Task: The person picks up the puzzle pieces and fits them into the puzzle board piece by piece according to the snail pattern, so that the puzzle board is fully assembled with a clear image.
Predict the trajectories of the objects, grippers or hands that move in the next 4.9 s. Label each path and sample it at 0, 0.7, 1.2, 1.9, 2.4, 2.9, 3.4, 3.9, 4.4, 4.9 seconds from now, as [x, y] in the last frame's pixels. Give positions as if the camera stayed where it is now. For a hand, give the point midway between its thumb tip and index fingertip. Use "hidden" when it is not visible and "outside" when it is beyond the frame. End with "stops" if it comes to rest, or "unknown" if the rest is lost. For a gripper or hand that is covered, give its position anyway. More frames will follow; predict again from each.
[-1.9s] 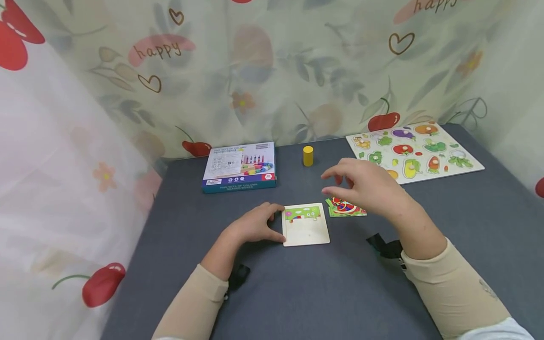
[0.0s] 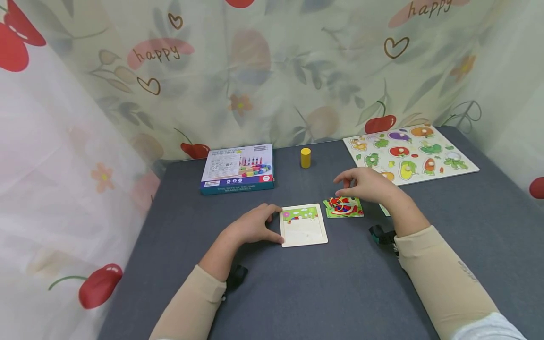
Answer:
green and red jigsaw edge piece: [331, 202] [331, 203] [332, 202] [335, 186] [329, 180] [320, 181] [302, 197] [291, 211] [291, 218] [292, 222]
right hand: [333, 189] [330, 200] [330, 200] [334, 187] [330, 182] [322, 185] [304, 199] [293, 211] [290, 219] [292, 222]

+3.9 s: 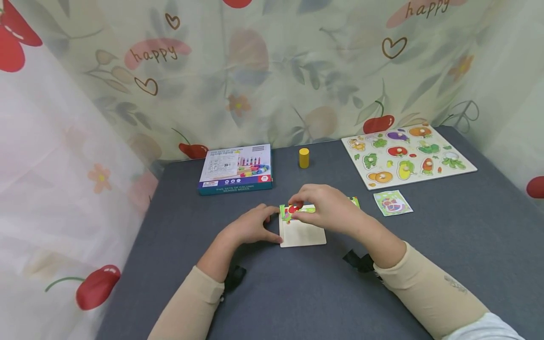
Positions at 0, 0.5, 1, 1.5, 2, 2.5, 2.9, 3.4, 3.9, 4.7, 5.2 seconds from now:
green and red jigsaw edge piece: [289, 212] [289, 218] [291, 223] stops
right hand: [291, 211] [288, 219] [291, 223] [290, 224] [291, 227] [290, 228] [289, 226] [289, 226] [289, 226] [292, 203] [309, 186]

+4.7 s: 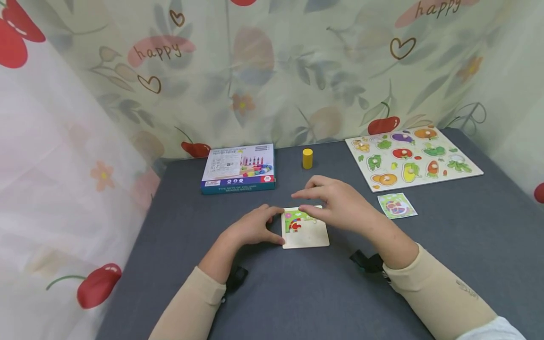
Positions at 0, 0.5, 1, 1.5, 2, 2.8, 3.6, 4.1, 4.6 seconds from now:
right hand: [296, 205] [313, 189] [329, 176] [341, 167] [345, 173] [340, 199] stops

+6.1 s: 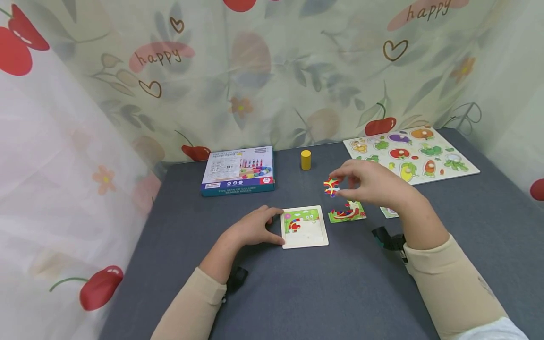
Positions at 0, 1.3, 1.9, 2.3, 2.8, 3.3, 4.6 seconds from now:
red, blue and yellow jigsaw piece: [332, 187] [301, 222] [303, 224] stops
right hand: [332, 187] [302, 220] [303, 223] [304, 225] [304, 227] [304, 225] [313, 201]

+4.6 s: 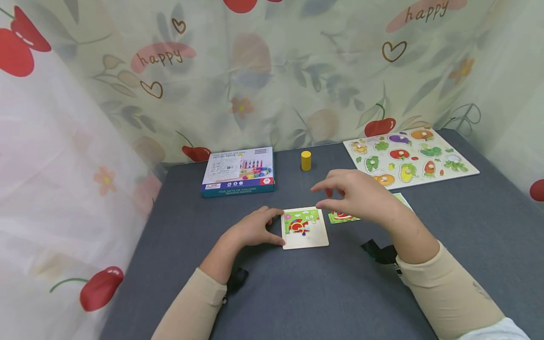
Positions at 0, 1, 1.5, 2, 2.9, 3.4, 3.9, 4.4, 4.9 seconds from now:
green and white jigsaw piece with red tab: [354, 204] [354, 204] [354, 204] [354, 204] [354, 203] [355, 202] [354, 201] [357, 187] [355, 173]
right hand: [313, 201] [340, 180] [351, 179] [356, 190] [353, 204] [353, 204] [352, 204] [356, 192] [354, 180]

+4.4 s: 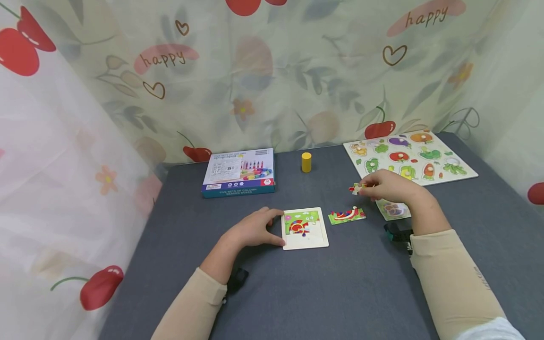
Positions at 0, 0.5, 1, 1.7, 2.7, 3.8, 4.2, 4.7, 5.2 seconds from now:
green and white jigsaw piece with red tab: [357, 189] [355, 175] [338, 179] [320, 200] [313, 226] stops
right hand: [356, 194] [354, 182] [337, 182] [322, 199] [314, 221] [313, 222] [317, 222] [319, 219] [315, 216]

